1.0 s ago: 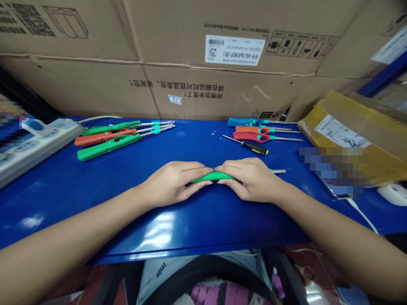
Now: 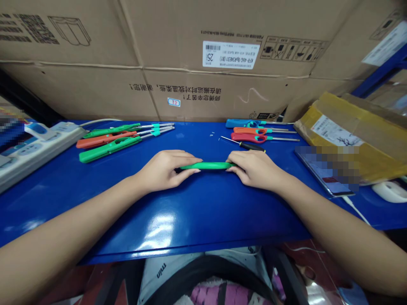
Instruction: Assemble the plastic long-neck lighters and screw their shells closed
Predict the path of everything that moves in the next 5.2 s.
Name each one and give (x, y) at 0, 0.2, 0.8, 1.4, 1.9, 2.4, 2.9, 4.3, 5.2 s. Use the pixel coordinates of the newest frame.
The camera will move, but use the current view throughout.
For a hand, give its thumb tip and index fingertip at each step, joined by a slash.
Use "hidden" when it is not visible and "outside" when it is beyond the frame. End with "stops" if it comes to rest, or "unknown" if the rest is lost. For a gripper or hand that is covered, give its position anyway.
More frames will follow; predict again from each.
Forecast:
green long-neck lighter: (212, 166) (211, 163) (218, 164) (213, 170) (217, 171) (218, 173) (227, 178) stops
black and yellow screwdriver: (251, 147) (251, 147) (251, 147) (251, 147) (250, 145) (251, 146) (250, 130) (246, 139) (218, 125)
left hand: (199, 174)/(205, 164) (199, 168)/(203, 163) (202, 165)/(208, 166) (204, 176)/(208, 167) (204, 176)/(209, 168) (204, 178)/(211, 169) (216, 191)/(218, 173) (205, 166)/(205, 168) (203, 172)/(205, 174)
right hand: (229, 168)/(232, 169) (226, 167)/(222, 163) (230, 166)/(227, 162) (216, 178)/(212, 169) (248, 149)/(247, 144) (249, 149)/(243, 146) (248, 130)/(249, 125) (249, 134)/(248, 136) (213, 140)/(217, 124)

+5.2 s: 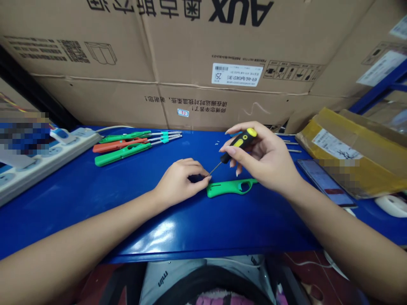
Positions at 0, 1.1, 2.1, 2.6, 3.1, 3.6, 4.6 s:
black and yellow screwdriver: (237, 144) (240, 159) (236, 161) (235, 158) (236, 161) stops
left hand: (211, 178)/(212, 181) (218, 199)/(219, 187) stops
right hand: (225, 151)/(227, 137) (233, 156)/(233, 151) (232, 163)/(228, 141) (234, 159)/(227, 134) (231, 169)/(226, 142) (236, 163)/(227, 137) (231, 167)/(223, 139)

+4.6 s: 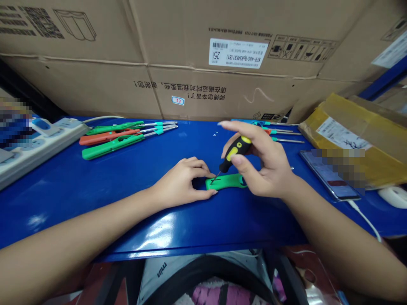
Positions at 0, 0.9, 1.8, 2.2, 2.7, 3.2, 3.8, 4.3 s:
right hand: (231, 159)/(221, 125) (230, 158)/(219, 130) (222, 170)/(219, 141) (220, 169)/(218, 141) (221, 156)/(223, 133) (223, 167)/(218, 148) (234, 155)/(218, 130) (223, 162)/(219, 138)

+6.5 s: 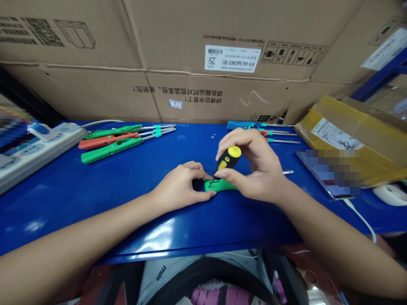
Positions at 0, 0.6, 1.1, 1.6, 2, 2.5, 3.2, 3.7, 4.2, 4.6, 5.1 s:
green long-neck lighter: (226, 185) (226, 182) (209, 187) (207, 180) (194, 160) (198, 166) (204, 173) (205, 174) (205, 172) (210, 158) (210, 162)
black and yellow screwdriver: (228, 160) (223, 166) (247, 122) (232, 149) stops
left hand: (214, 192)/(212, 185) (212, 193)/(207, 187) (189, 194)/(192, 183) (208, 188)/(208, 178) (195, 169)/(195, 155) (202, 175)/(205, 160) (206, 183)/(211, 166) (208, 184)/(215, 167) (207, 180)/(214, 166) (198, 166)/(200, 156) (198, 169)/(203, 160)
right hand: (214, 175)/(220, 155) (211, 186)/(211, 167) (242, 127)/(245, 117) (236, 149)/(230, 143) (249, 156)/(244, 155) (231, 161)/(228, 159) (228, 168)/(223, 165) (228, 168)/(226, 170) (225, 168)/(223, 168) (236, 157)/(232, 156) (239, 159)/(234, 158)

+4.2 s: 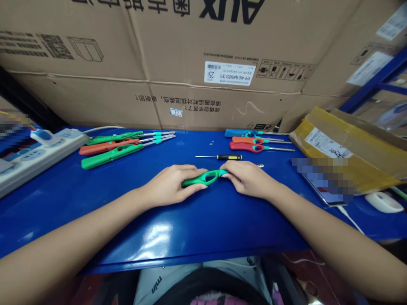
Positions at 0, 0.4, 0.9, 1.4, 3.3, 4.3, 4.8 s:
green long-neck lighter: (203, 179) (209, 165) (208, 169) (206, 165) (246, 137) stops
green long-neck lighter body: (113, 156) (113, 156) (113, 156) (113, 156) (108, 160) (170, 232) (202, 190)
metal lighter neck with teal collar and wires: hidden hidden hidden hidden hidden (212, 193) (244, 180)
left hand: (206, 186)/(213, 173) (197, 172)/(200, 163) (198, 176)/(202, 167) (199, 172)/(201, 166) (140, 157)/(141, 149) (203, 212)/(206, 206) (197, 200)/(195, 180)
right hand: (224, 175)/(221, 175) (234, 164)/(230, 163) (237, 166)/(232, 165) (233, 167)/(225, 163) (249, 145)/(245, 139) (219, 192)/(208, 190) (247, 184)/(242, 184)

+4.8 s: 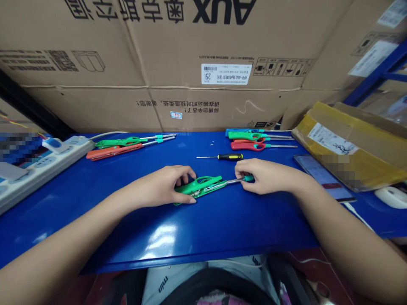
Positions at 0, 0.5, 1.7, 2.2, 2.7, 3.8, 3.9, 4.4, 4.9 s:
green long-neck lighter body: (202, 190) (204, 193) (212, 193) (207, 199) (207, 199) (207, 199) (207, 199) (207, 199) (211, 198)
green lighter shell cover: (198, 183) (202, 171) stops
clear lighter fuel tank: hidden (189, 195) (198, 193) (197, 184) (195, 184) (196, 184) (196, 183) (198, 173) (199, 175)
left hand: (198, 200)/(196, 181) (201, 173)/(201, 171) (206, 203)/(204, 189) (208, 186)/(203, 188) (198, 185)/(201, 183) (195, 183)/(198, 185) (196, 181)/(199, 183) (194, 169)/(201, 171) (203, 214)/(204, 195)
right hand: (248, 183)/(243, 183) (234, 188)/(231, 183) (225, 177)/(229, 180) (225, 181)/(228, 181) (223, 184)/(224, 181) (224, 180)/(222, 178) (222, 181)/(222, 179) (218, 182)/(219, 179) (233, 175)/(227, 169)

